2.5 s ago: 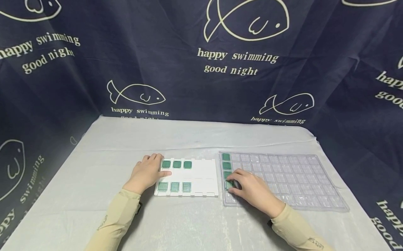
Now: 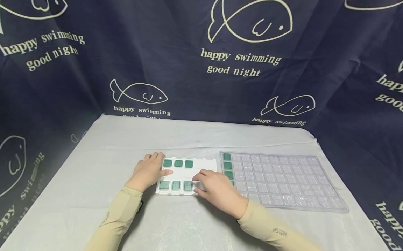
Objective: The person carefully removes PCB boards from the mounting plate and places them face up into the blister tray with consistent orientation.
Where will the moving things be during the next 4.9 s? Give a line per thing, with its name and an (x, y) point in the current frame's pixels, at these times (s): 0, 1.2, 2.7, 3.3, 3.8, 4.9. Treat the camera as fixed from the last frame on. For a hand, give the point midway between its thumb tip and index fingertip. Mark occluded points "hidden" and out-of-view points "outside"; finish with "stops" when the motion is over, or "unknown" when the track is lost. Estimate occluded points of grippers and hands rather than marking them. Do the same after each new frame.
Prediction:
small green square PCB: (188, 186) (188, 185) (211, 185) (225, 194) (233, 196) (231, 196)
right hand: (198, 186) (191, 187) (212, 188) (228, 196) (235, 197) (233, 198)

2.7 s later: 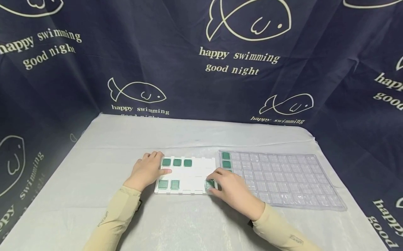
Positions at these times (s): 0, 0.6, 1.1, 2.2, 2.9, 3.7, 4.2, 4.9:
small green square PCB: (210, 184) (224, 193) (232, 195) stops
right hand: (211, 187) (227, 195) (234, 196) (232, 197) (232, 197) (232, 197) (225, 192) (203, 169)

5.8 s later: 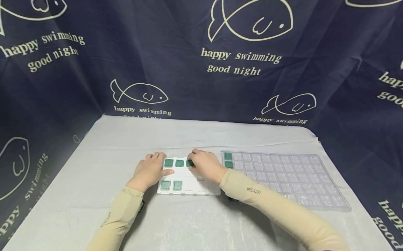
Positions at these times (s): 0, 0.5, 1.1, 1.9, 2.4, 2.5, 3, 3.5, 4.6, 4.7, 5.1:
small green square PCB: (190, 163) (191, 161) (198, 162) (222, 159) (232, 157) (233, 157) stops
right hand: (192, 165) (193, 162) (200, 164) (223, 161) (236, 157) (237, 157) (241, 157) (241, 157) (241, 157) (242, 157) (234, 156)

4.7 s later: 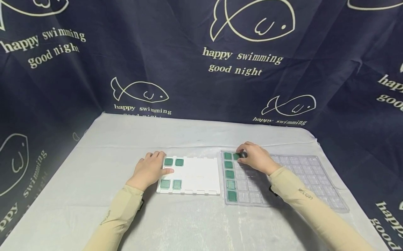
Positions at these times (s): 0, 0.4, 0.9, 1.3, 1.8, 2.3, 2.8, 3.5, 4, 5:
small green square PCB: (177, 184) (177, 184) (177, 184) (177, 184) (177, 183) (177, 184) (178, 184) (197, 177) (217, 171) (239, 165)
right hand: (241, 157) (234, 156) (206, 166) (185, 178) (180, 185) (180, 185) (180, 186) (199, 179) (218, 172) (242, 166)

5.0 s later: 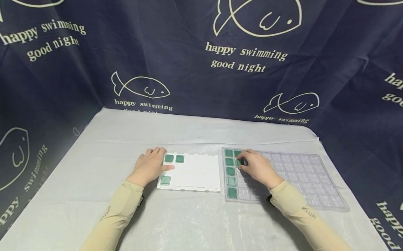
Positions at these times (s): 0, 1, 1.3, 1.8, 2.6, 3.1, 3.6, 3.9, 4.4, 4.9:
right hand: (243, 163) (243, 163) (243, 163) (242, 162) (224, 159) (199, 156) (182, 161) (182, 160) (183, 158) (186, 160)

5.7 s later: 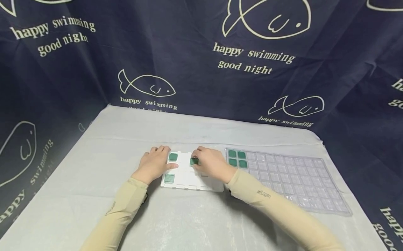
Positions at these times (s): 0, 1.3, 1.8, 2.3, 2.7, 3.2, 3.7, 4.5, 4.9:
small green square PCB: (195, 162) (230, 162) (239, 166) (245, 171) stops
right hand: (197, 164) (232, 163) (242, 167) (248, 172) (247, 172) (247, 172) (247, 172) (224, 173) (202, 175)

